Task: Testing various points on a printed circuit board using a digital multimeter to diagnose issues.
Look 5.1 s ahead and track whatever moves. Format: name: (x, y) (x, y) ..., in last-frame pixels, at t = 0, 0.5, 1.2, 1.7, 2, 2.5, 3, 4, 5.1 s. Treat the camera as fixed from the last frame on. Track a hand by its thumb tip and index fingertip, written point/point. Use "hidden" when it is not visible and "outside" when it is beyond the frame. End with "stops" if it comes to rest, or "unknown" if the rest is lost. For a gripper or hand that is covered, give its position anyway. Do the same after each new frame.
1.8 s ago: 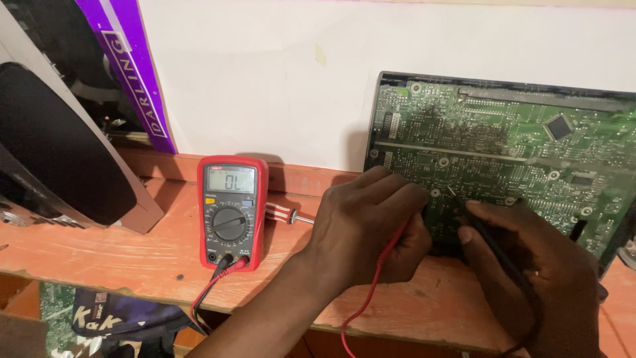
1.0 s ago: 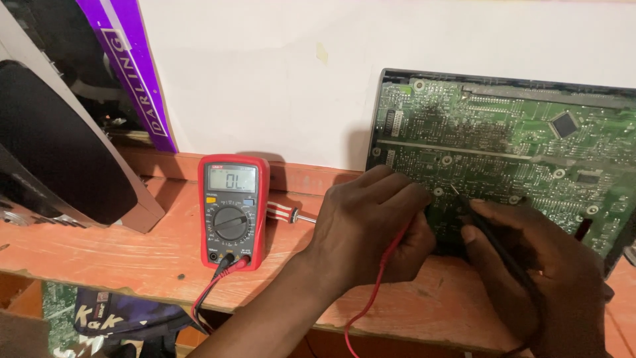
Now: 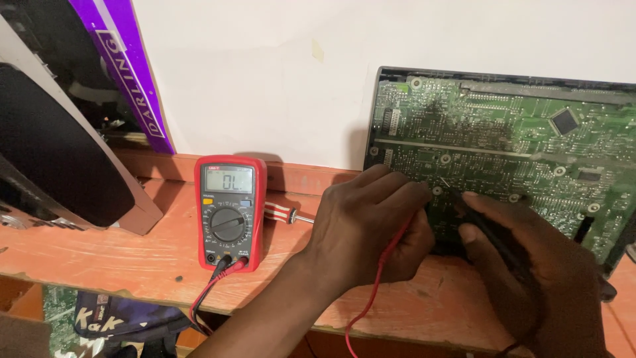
red multimeter probe: (402, 230) (400, 231) (401, 234) (400, 235) (399, 235) (400, 237) (407, 248) (420, 235) (421, 223)
black multimeter probe: (485, 227) (483, 227) (482, 229) (481, 229) (481, 229) (480, 231) (515, 246) (514, 222) (504, 213)
left hand: (406, 207)/(407, 216) (409, 205)/(413, 215) (408, 208)/(400, 224) (407, 208)/(396, 225) (406, 208)/(396, 225) (406, 209)/(397, 226) (421, 230)/(414, 244) (439, 216)/(439, 220) (432, 214)/(451, 195)
right hand: (473, 235)/(470, 200) (469, 237)/(469, 202) (470, 237)/(469, 203) (470, 237)/(470, 203) (470, 237)/(468, 202) (469, 238)/(472, 208) (493, 237)/(487, 229) (497, 220)/(510, 199) (496, 216)/(496, 187)

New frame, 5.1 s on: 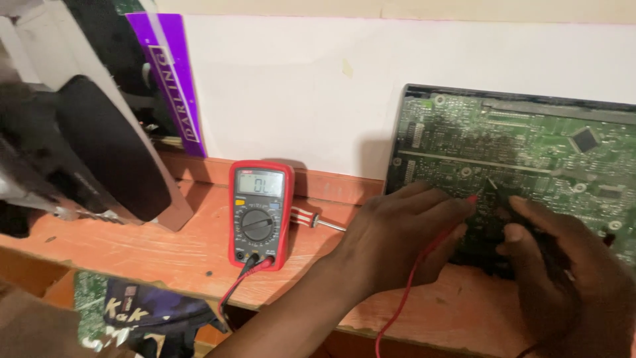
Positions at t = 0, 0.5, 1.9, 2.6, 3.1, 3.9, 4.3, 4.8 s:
red multimeter probe: (444, 233) (446, 232) (457, 218) (455, 217) (456, 219) (456, 220) (456, 229) (466, 254)
black multimeter probe: (527, 227) (525, 229) (526, 238) (516, 238) (518, 238) (517, 238) (524, 239) (514, 269)
left hand: (455, 224)/(475, 207) (454, 223)/(474, 207) (460, 217)/(481, 201) (450, 220)/(478, 194) (451, 219)/(481, 198) (454, 217)/(480, 198) (460, 228)/(481, 210) (494, 272)/(466, 248)
right hand: (518, 230)/(518, 201) (510, 232)/(514, 204) (514, 234)/(521, 213) (504, 239)/(509, 223) (505, 239)/(510, 221) (503, 241)/(510, 221) (506, 238)/(515, 214) (499, 248)/(477, 228)

